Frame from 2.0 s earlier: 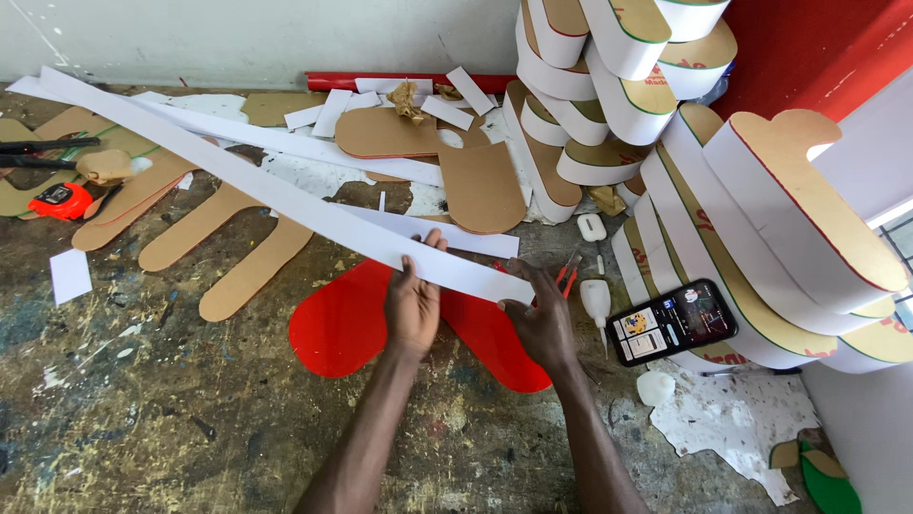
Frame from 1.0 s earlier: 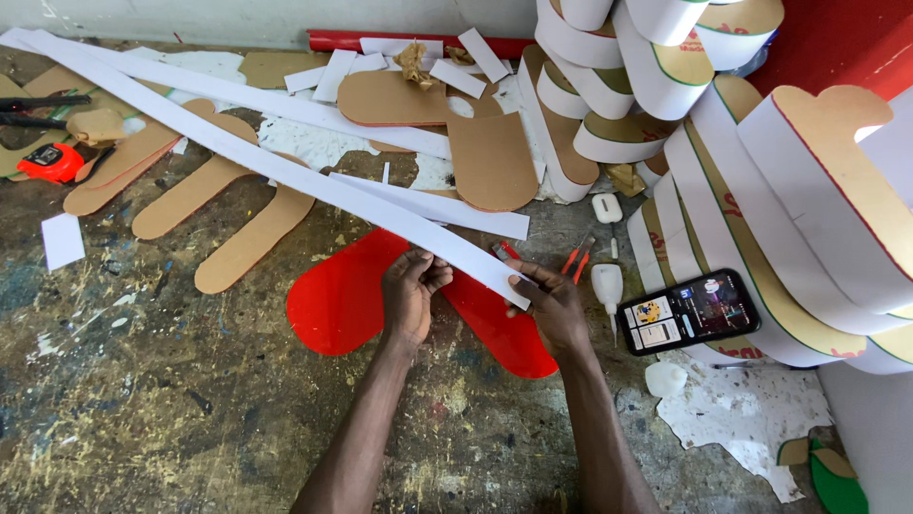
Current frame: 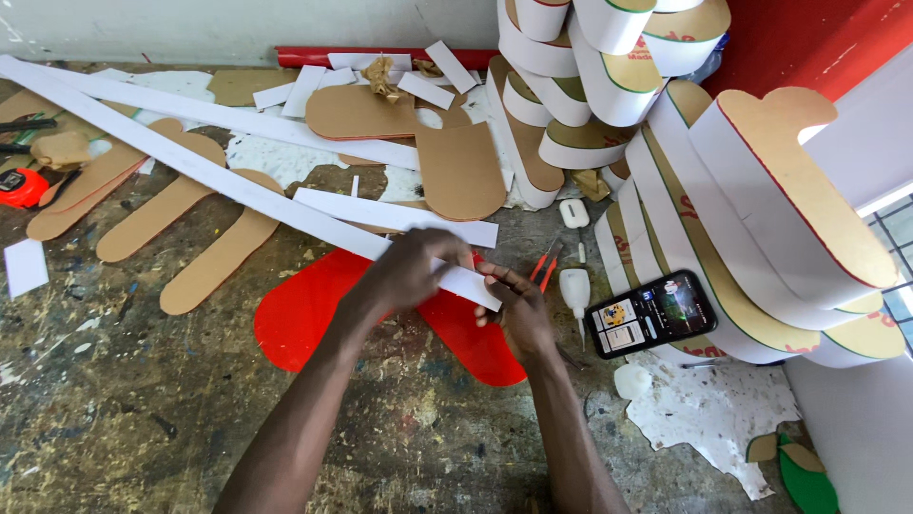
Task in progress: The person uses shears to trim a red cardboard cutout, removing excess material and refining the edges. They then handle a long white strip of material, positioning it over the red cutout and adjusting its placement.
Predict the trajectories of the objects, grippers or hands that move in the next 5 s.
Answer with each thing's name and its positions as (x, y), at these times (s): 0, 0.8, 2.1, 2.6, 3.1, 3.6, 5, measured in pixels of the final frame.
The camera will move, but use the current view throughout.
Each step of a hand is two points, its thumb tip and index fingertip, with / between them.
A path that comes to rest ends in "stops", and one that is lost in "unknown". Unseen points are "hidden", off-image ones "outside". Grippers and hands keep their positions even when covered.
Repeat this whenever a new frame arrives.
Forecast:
long white strip: (264, 201) (254, 200) (275, 244) (326, 279) (359, 301) (394, 312) (448, 339)
left hand: (458, 260)/(469, 260) (378, 226)/(364, 234) (364, 282)/(385, 258) (420, 332)/(448, 304) (394, 332)/(427, 307) (462, 357)/(478, 334) (424, 330)/(435, 306)
right hand: (485, 280)/(478, 270) (520, 266)/(464, 277) (533, 336)/(512, 367) (469, 372)/(484, 333) (436, 377)/(455, 353) (473, 372)/(493, 339) (514, 398)/(529, 373)

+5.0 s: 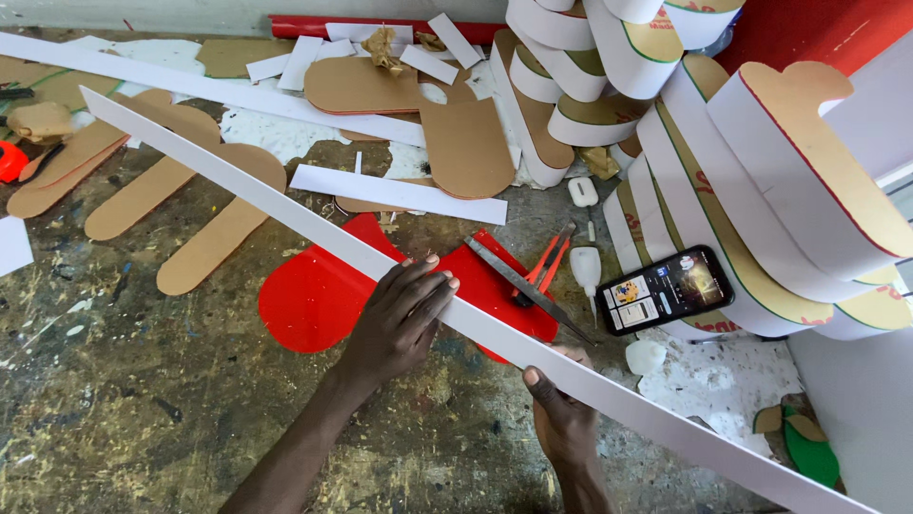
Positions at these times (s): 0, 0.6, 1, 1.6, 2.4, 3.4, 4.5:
long white strip: (464, 317) (463, 319) (469, 330) (483, 330) (491, 335) (502, 312) (390, 276)
left hand: (440, 308)/(454, 283) (442, 342)/(448, 266) (442, 318)/(477, 301) (409, 299)/(420, 252) (321, 233)/(360, 194) (203, 179)/(189, 186) (280, 196)/(306, 190)
right hand: (530, 376)/(543, 351) (533, 364)/(528, 402) (519, 365)/(500, 398) (524, 364)/(488, 371) (544, 385)/(555, 350) (577, 356)/(582, 328) (572, 389)/(563, 353)

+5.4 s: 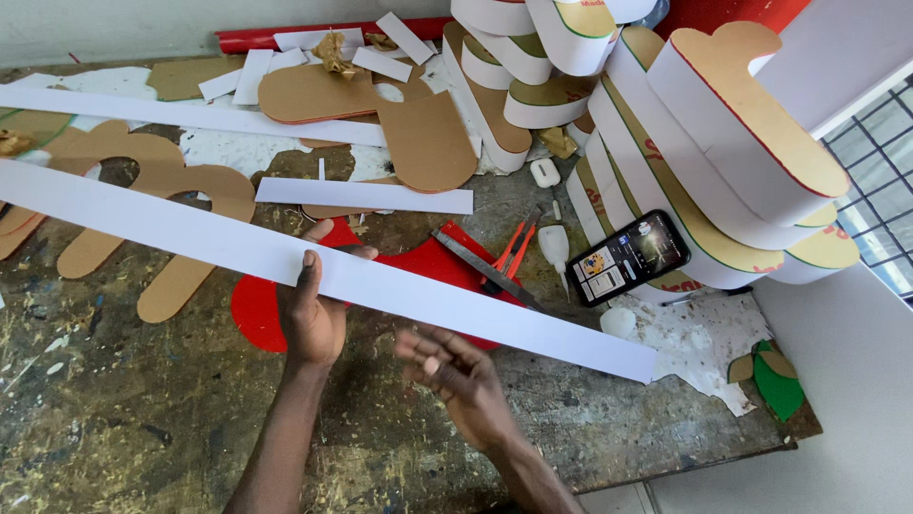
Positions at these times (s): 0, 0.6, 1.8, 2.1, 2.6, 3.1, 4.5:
long white strip: (321, 271) (276, 191) (293, 168) (275, 137) (256, 167) (279, 170) (251, 200)
red letter cutout: (382, 271) (382, 271) (375, 298) (371, 330) (366, 324) (367, 319) (357, 311)
flat metal file: (486, 270) (486, 270) (474, 268) (505, 241) (489, 234) stops
orange utility knife: (511, 253) (511, 253) (511, 253) (514, 226) stops
left hand: (310, 258)/(326, 222) (243, 152)/(260, 135) (365, 315)/(343, 278) (346, 342)/(351, 302) (440, 410)/(462, 351) (485, 434)/(509, 372) (420, 380)/(426, 329)
right hand: (428, 362)/(421, 337) (512, 340)/(518, 296) (501, 310)/(479, 278) (502, 282)/(485, 258) (488, 299)/(470, 277) (486, 296)/(472, 269) (452, 314)/(466, 276)

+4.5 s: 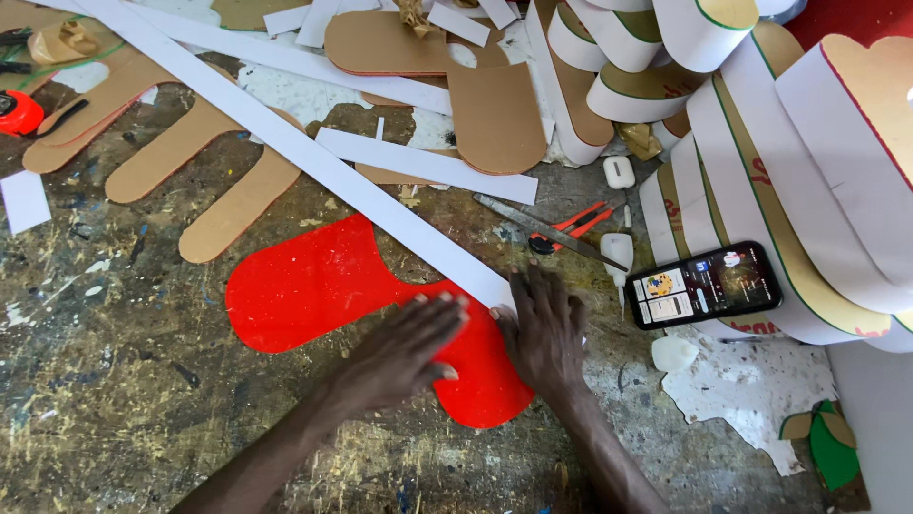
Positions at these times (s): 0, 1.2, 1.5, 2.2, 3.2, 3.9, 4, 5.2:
long white strip: (307, 154) (315, 156) (331, 171) (331, 171) (304, 131) (375, 149) (377, 148) (413, 171)
red letter cutout: (397, 294) (397, 294) (397, 294) (397, 294) (433, 305) stops
left hand: (451, 373)/(465, 321) (289, 230)/(286, 197) (332, 235)/(401, 203) (388, 189)/(422, 151) (465, 388)/(512, 360) (393, 280)/(396, 255) (381, 272)/(389, 251) (473, 289)/(526, 265)
right hand: (495, 310)/(516, 272) (505, 306)/(527, 270) (445, 335)/(462, 262) (526, 276)/(481, 197) (525, 280)/(517, 261) (544, 285)/(530, 256) (549, 280)/(533, 255) (549, 269)/(545, 250)

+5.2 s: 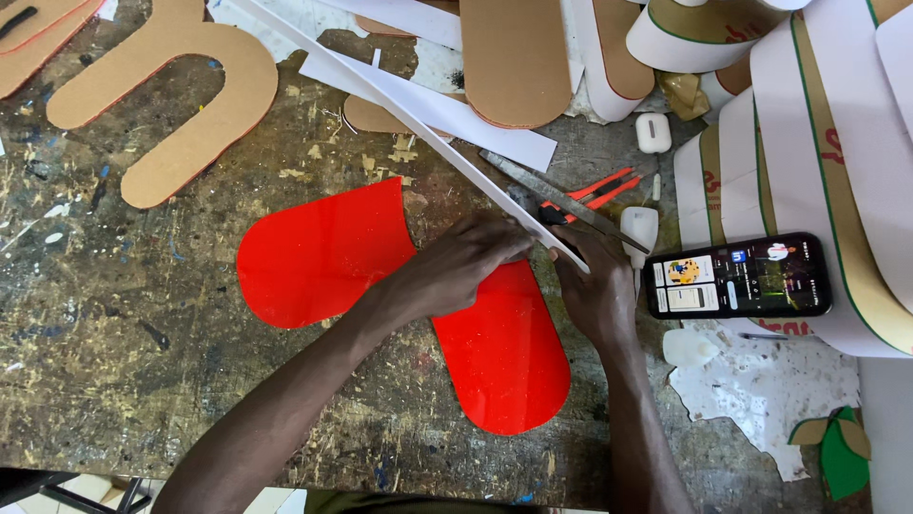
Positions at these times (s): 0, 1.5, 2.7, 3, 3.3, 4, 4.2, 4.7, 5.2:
long white strip: (407, 120) (392, 106) (400, 122) (409, 124) (405, 123) (397, 114) (395, 110) (428, 123) (399, 124)
left hand: (469, 263)/(531, 240) (371, 257)/(403, 212) (345, 250)/(360, 205) (355, 249)/(366, 210) (371, 261)/(388, 230) (401, 291)/(401, 252) (400, 299)/(402, 255) stops
right hand: (557, 246)/(555, 224) (555, 243)/(555, 220) (548, 248)/(546, 229) (550, 246)/(544, 229) (552, 248)/(545, 230) (558, 250)/(542, 230) (565, 250)/(555, 227) (558, 247)/(551, 230) (580, 245)/(576, 230)

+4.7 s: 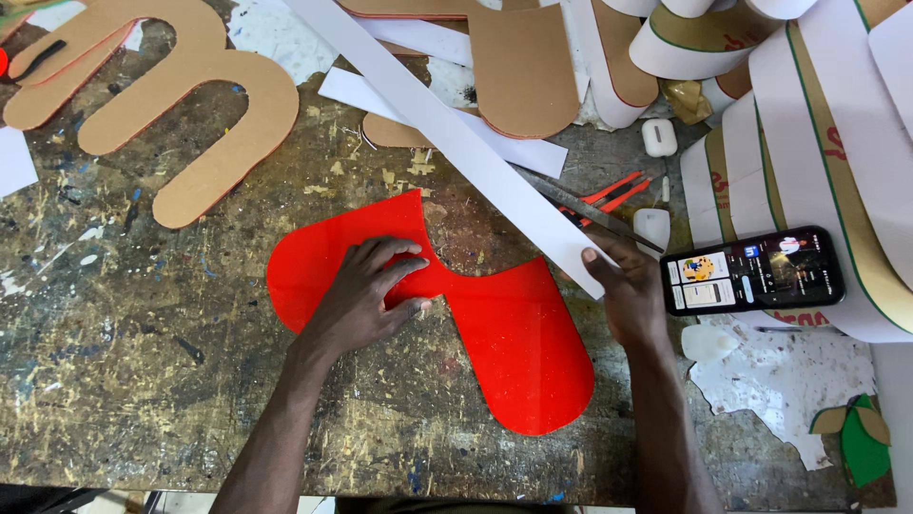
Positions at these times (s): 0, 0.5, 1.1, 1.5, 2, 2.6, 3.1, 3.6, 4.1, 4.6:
long white strip: (449, 136) (420, 137) (407, 131) (408, 134) (405, 126) (383, 111) (389, 122) (389, 139) (369, 127) (351, 110)
left hand: (426, 304)/(427, 267) (425, 302)/(428, 267) (422, 292)/(429, 269) (422, 292)/(427, 270) (404, 179)/(398, 158) (420, 168)/(419, 146) (420, 163)/(420, 160) (407, 155)/(407, 134) (397, 153)/(394, 127) (390, 150)/(398, 109)
right hand: (579, 249)/(571, 233) (599, 246)/(593, 233) (589, 250)/(588, 233) (587, 251)/(584, 233) (596, 260)/(596, 241) (617, 255)/(608, 243) (624, 255)/(616, 241) (593, 269)/(593, 250) (581, 272)/(577, 254) (546, 298)/(545, 258)

